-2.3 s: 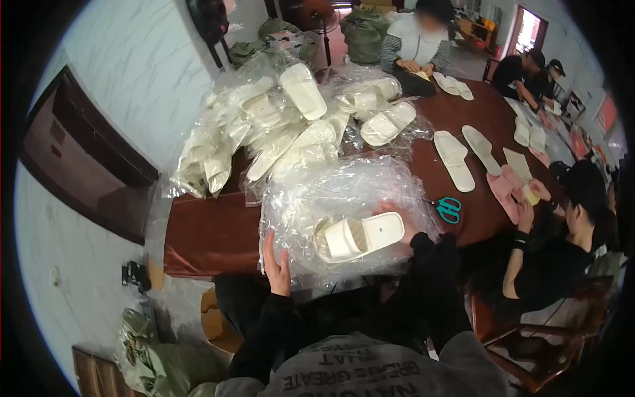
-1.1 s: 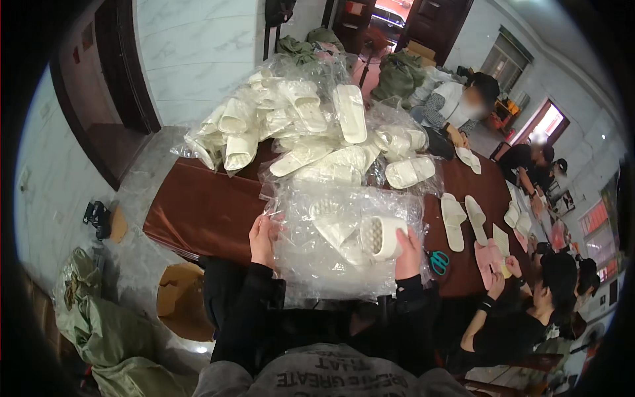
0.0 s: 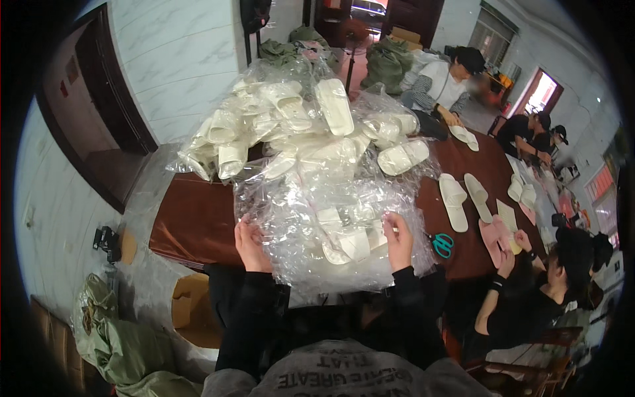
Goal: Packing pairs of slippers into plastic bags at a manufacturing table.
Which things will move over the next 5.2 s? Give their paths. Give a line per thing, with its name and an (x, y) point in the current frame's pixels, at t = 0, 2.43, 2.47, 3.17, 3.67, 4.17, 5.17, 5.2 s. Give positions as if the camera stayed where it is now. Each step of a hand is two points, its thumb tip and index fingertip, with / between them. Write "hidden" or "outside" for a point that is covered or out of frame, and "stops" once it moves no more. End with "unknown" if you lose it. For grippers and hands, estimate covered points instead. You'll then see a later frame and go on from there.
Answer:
pair of white slippers: (353, 241) (475, 177) stops
clear plastic bag: (322, 226) (355, 232) (354, 232) (363, 231) (359, 229) (350, 234) stops
left hand: (241, 223)/(247, 216) (283, 246)/(282, 233) (282, 246)/(282, 233) (297, 234)/(280, 196) (249, 201)/(261, 193) (274, 283)/(290, 273) (298, 213)/(299, 216) (297, 213)/(298, 216)
right hand: (385, 224)/(386, 216) (438, 222)/(422, 221) (439, 221)/(424, 219) (439, 229)/(433, 231) (451, 217)/(447, 215) (426, 239)/(423, 231) (407, 241)/(418, 225) (417, 234)/(428, 221)

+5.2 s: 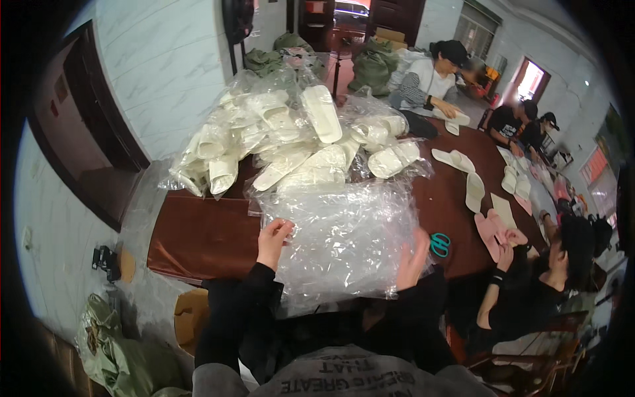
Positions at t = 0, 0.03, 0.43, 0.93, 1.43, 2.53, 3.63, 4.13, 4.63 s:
pair of white slippers: (394, 159) (394, 159) (394, 159) (394, 159) (394, 159) (394, 159) (415, 157) (381, 178) (328, 240)
clear plastic bag: (400, 163) (400, 163) (400, 163) (400, 163) (400, 163) (400, 163) (419, 148) (395, 168) (335, 237)
left hand: (290, 224)/(292, 227) (289, 224)/(291, 227) (273, 215)/(279, 216) (269, 220)/(273, 220) (273, 217)/(262, 204) unknown
right hand: (402, 245)/(412, 228) (411, 237)/(422, 223) (412, 232)/(411, 236) (386, 221)/(386, 206) (393, 228)/(392, 235) (355, 238)/(356, 217) (432, 109)/(431, 108) (452, 99)/(441, 96) (360, 247)/(361, 232)

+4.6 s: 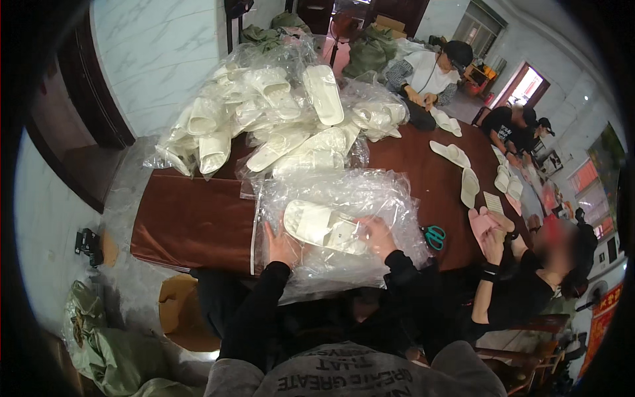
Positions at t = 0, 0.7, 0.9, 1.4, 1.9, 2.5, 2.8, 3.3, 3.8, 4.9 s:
pair of white slippers: (325, 227) (329, 226) (328, 226) (336, 228) (336, 235) (301, 241) (423, 224) (399, 207) (419, 165) (419, 165)
left hand: (309, 241)/(302, 218) (291, 233)/(289, 215) (281, 223)/(281, 214) (264, 226)/(268, 224) (287, 239)/(287, 218) (291, 247)/(284, 220) (297, 247)/(281, 217) (296, 245)/(281, 217) (296, 251)/(283, 222) unknown
right hand: (356, 235)/(357, 220) (353, 242)/(356, 225) (351, 241)/(351, 227) (363, 238)/(361, 223) (362, 246)/(364, 230) (331, 273)/(344, 259) (420, 244)/(426, 242) (405, 225)/(415, 226) (385, 200)/(389, 182) (395, 374)/(400, 357)

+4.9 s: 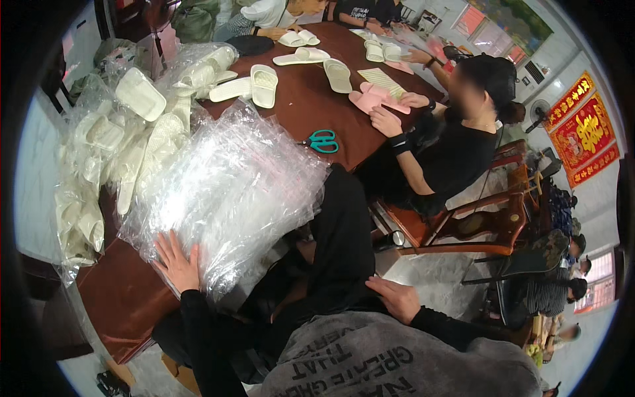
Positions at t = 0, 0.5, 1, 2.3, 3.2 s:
right hand: (379, 298)/(369, 280) (323, 321)/(305, 313) (293, 279)/(275, 264) (325, 244)/(319, 233) (334, 251)/(326, 239)

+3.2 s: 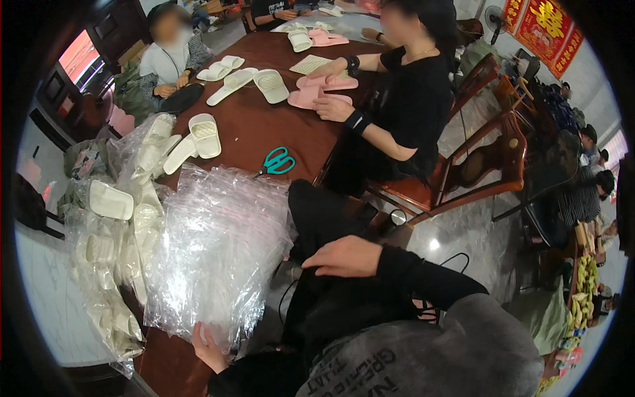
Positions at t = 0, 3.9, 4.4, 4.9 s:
black camera with strap and cable: hidden (543, 278) (574, 251) (577, 247)
right hand: (320, 274)/(309, 265) (564, 251)/(561, 232) (566, 233)/(560, 220) (560, 217)/(555, 210)

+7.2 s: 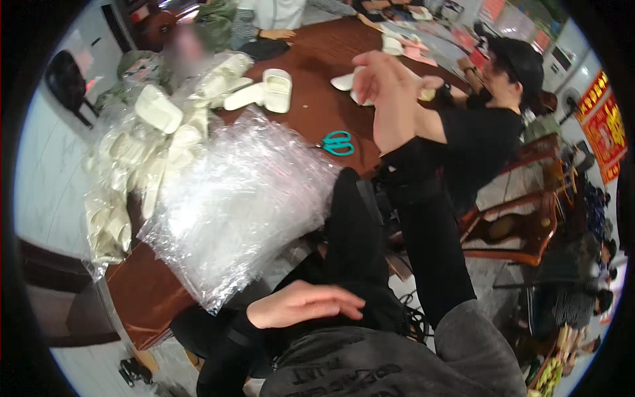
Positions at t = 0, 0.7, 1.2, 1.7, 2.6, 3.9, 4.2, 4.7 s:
black camera with strap and cable: (382, 198) (326, 205) (291, 208) (274, 205) (308, 217) (222, 192) (217, 148) (439, 333)
left hand: (339, 304)/(352, 299) (294, 222)/(291, 214) (296, 215)/(284, 193) (277, 196)/(273, 193) (311, 204)/(305, 202) (206, 184)/(215, 169) (190, 146)/(209, 128) (440, 339)/(447, 322)
right hand: (373, 56)/(357, 64) (226, 162)/(229, 171) (243, 121)/(236, 127) (270, 170)/(265, 162) (322, 199)/(320, 173) (434, 355)/(443, 351) (465, 302)/(467, 293) (446, 286)/(436, 283)

